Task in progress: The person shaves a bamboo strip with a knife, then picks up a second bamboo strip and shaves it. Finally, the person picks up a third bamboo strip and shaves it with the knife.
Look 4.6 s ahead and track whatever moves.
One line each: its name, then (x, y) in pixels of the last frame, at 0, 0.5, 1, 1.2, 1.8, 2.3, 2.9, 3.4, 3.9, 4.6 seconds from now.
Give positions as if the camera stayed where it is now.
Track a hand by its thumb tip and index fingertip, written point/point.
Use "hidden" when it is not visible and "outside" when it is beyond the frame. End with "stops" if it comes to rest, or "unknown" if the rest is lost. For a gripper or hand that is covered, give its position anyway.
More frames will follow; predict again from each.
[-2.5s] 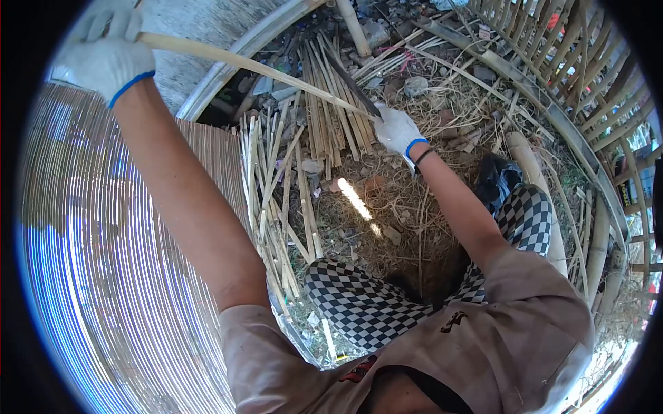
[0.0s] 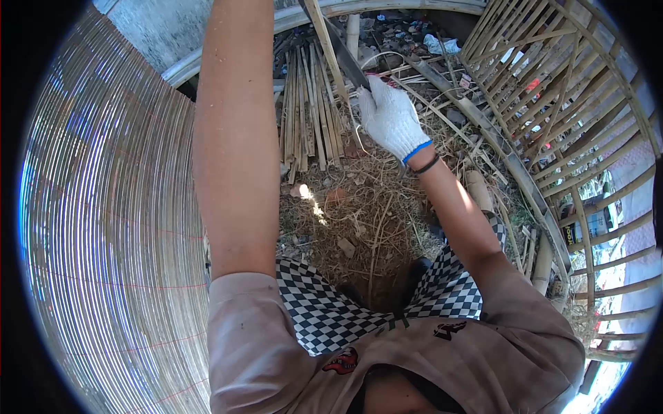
long bamboo strip: hidden hidden (313, 56) (293, 55) (267, 92) (267, 88) (279, 83) (292, 69) (304, 64) (312, 59)
dark-bladed knife with metal handle: hidden hidden (342, 103) (340, 117) (351, 135) (370, 161) (346, 130) (342, 120) (359, 128) (353, 115)

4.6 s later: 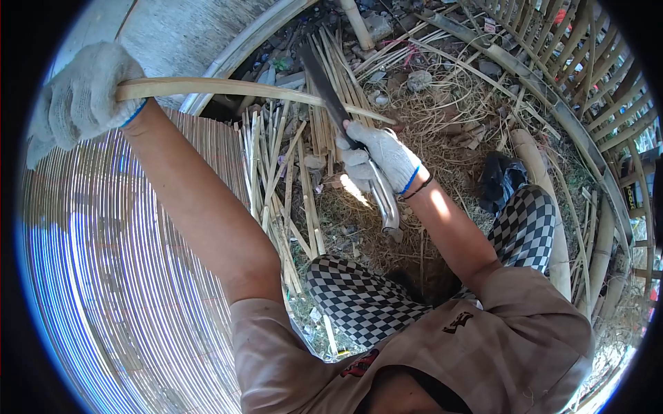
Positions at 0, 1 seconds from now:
long bamboo strip: (254, 89) (225, 77)
dark-bladed knife with metal handle: (340, 116) (392, 148)
left hand: (51, 128)/(66, 136) (47, 117)/(79, 105)
right hand: (352, 125)/(351, 145) (393, 152)/(389, 161)

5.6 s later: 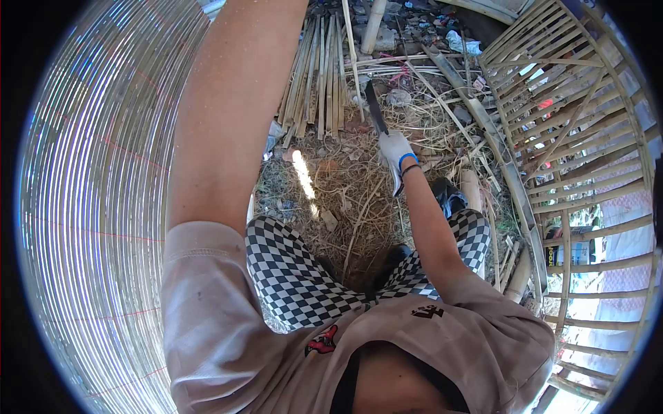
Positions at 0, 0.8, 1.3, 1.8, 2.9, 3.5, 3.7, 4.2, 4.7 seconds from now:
long bamboo strip: hidden hidden hidden hidden (422, 124) (409, 125) (408, 124) stops

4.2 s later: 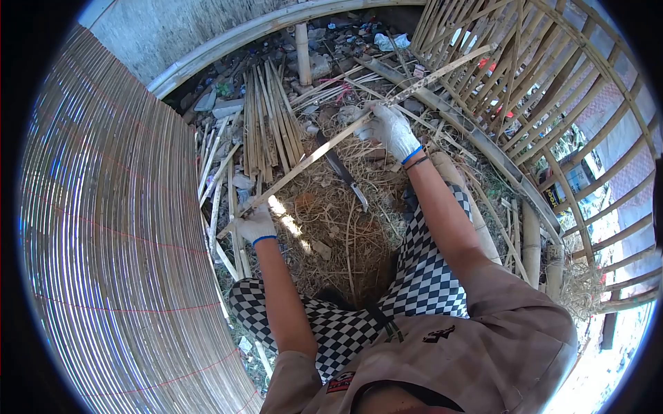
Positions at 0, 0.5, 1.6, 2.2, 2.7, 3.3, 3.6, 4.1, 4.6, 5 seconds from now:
long bamboo strip: (348, 130) (344, 133) (216, 215) (204, 232) (179, 262) (191, 265) (197, 260) (201, 248) (207, 227) (212, 226)
dark-bladed knife with metal handle: (340, 168) (340, 168) (340, 168) (343, 177) (334, 162) (226, 205) (242, 186) (272, 163) (274, 159) (297, 151)
left hand: (233, 215)/(241, 206) (218, 225)/(234, 214) (123, 312)/(160, 305) (127, 313)/(161, 291) (123, 324)/(151, 299) (136, 344)/(165, 306) (140, 342)/(169, 306) (136, 340)/(165, 307) (129, 323)/(155, 298) (127, 320)/(153, 298)
right hand: (374, 105)/(366, 108) (369, 111)/(360, 108) (334, 200)/(341, 188) (347, 198)/(355, 198) (336, 180)/(340, 184) (274, 229)/(274, 220) (280, 206)/(283, 199) (290, 181)/(294, 177) (291, 175)/(293, 174) (308, 163)/(311, 161)

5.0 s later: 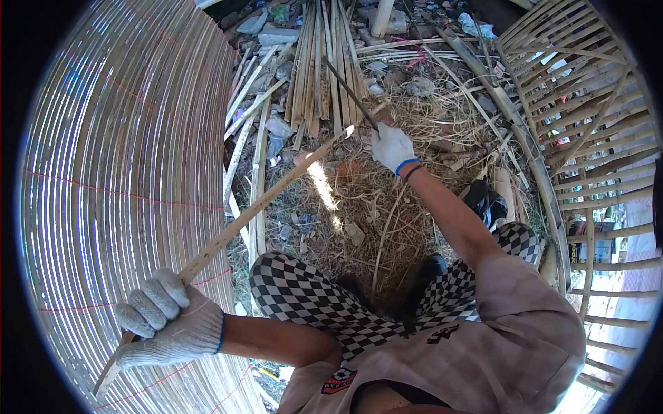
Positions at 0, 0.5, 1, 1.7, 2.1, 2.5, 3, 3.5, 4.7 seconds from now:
long bamboo strip: (249, 213) (244, 210) (242, 212) (209, 241) (351, 171) (471, 116) (461, 135) (253, 142) (237, 250)
dark-bladed knife with metal handle: (366, 114) (382, 115) (389, 124) (405, 170) stops
left hand: (120, 363)/(154, 334) (116, 349)/(151, 326) (113, 344)/(149, 326) (130, 380)/(150, 358) (149, 256)/(197, 243) (340, 171)/(331, 168) (398, 171)/(384, 152) (319, 166)/(335, 165) (123, 375)/(157, 362)
right hand: (375, 133)/(379, 131) (383, 128)/(389, 132) (389, 137)/(394, 140) (413, 147)/(423, 137) (500, 112)/(472, 108) (518, 109)/(505, 109) (505, 119)/(492, 113) (415, 193)/(408, 158) (400, 179)/(418, 156)

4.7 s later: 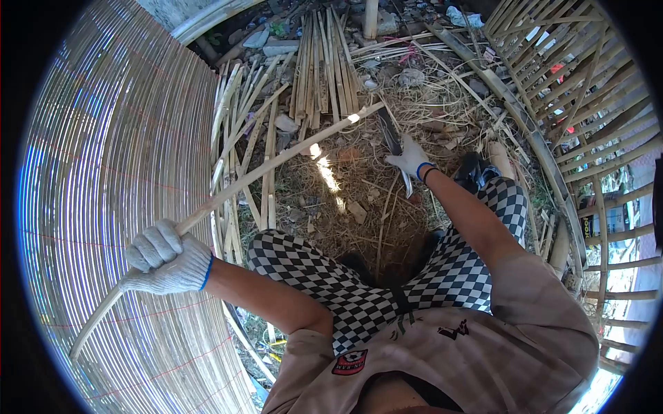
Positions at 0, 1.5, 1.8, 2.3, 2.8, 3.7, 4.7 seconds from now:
long bamboo strip: (233, 188) (227, 164) (208, 172) (195, 190) (204, 184) (230, 183) (219, 166)
dark-bladed knife with metal handle: (395, 147) (394, 150) (396, 148) (388, 99) (350, 109) (324, 137) (353, 114)
left hand: (120, 287)/(152, 273) (152, 226)/(196, 183) (156, 226)/(200, 159) (160, 215)/(215, 189) (168, 205)/(218, 185) (170, 211)/(224, 203) (151, 197)/(196, 194)
right hand: (390, 155)/(406, 134) (396, 170)/(407, 161) (398, 172)/(408, 173) (390, 117)/(390, 124) (359, 139)/(362, 133) (356, 158)/(355, 145) (364, 139)/(368, 132)

